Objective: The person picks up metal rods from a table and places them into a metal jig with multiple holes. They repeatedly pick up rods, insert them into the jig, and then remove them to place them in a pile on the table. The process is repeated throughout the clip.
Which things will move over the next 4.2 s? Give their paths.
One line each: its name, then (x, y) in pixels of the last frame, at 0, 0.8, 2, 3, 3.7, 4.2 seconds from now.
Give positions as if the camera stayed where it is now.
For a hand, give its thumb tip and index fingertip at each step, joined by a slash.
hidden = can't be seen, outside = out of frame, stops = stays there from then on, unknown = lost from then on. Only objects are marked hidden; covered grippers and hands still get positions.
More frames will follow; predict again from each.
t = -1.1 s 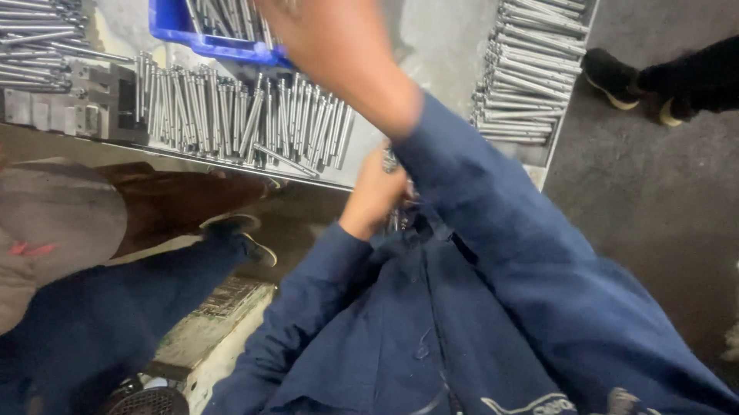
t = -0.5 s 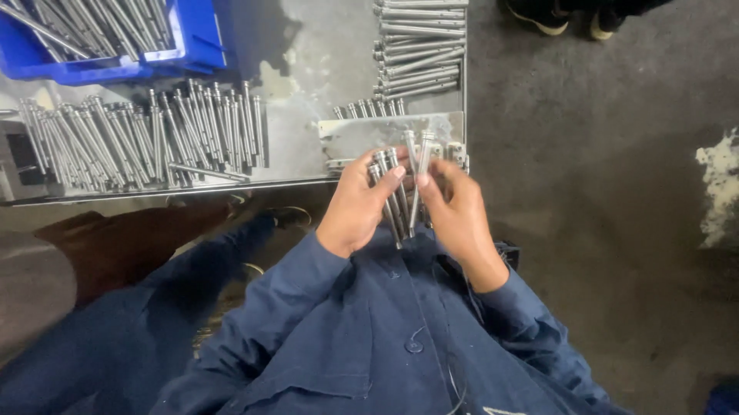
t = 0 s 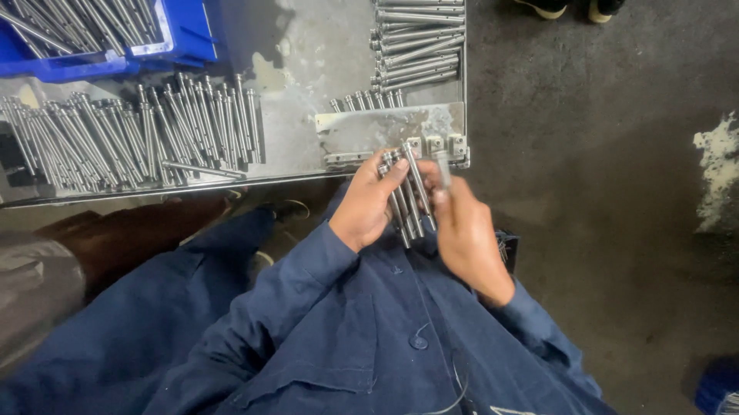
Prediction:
bunch of steel rods: (403, 196) (348, 171) (326, 192) (323, 185) stops
left hand: (406, 160)/(412, 154) (350, 139)/(355, 133) (352, 179)/(350, 166) (352, 166)/(353, 167) stops
right hand: (439, 191)/(428, 181) (457, 168)/(429, 192) (461, 175)/(434, 189) (455, 171)/(442, 192) (452, 173)/(442, 195) (454, 177)/(437, 214)

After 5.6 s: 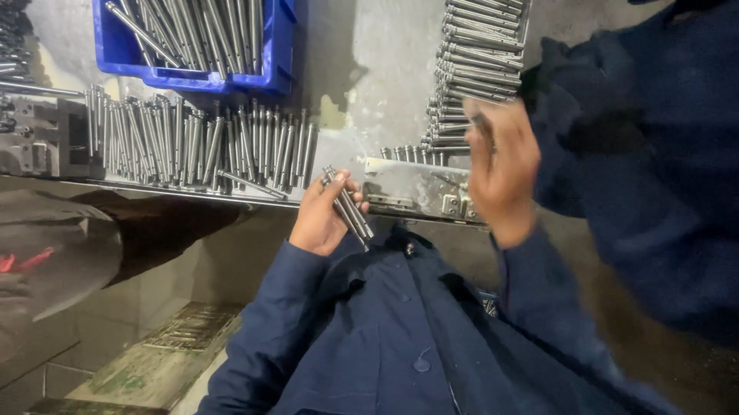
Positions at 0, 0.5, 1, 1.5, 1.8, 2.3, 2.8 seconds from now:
bunch of steel rods: (349, 209) (375, 204) (416, 221) (369, 204) (365, 208) (373, 211) (375, 214)
single steel rod: hidden hidden (483, 208) (481, 211) (486, 204) (490, 210) (518, 186)
left hand: (346, 174)/(346, 178) (378, 177)/(381, 164) (426, 189)/(435, 180) (374, 178)/(378, 165) (410, 204)/(403, 187) (401, 204)/(400, 202) (410, 207)/(408, 190)
right hand: (473, 131)/(466, 114) (468, 98)/(465, 104) (481, 220)/(468, 220) (485, 218)/(458, 220) (488, 210)/(461, 224) (485, 217)/(468, 226) (502, 180)/(506, 179)

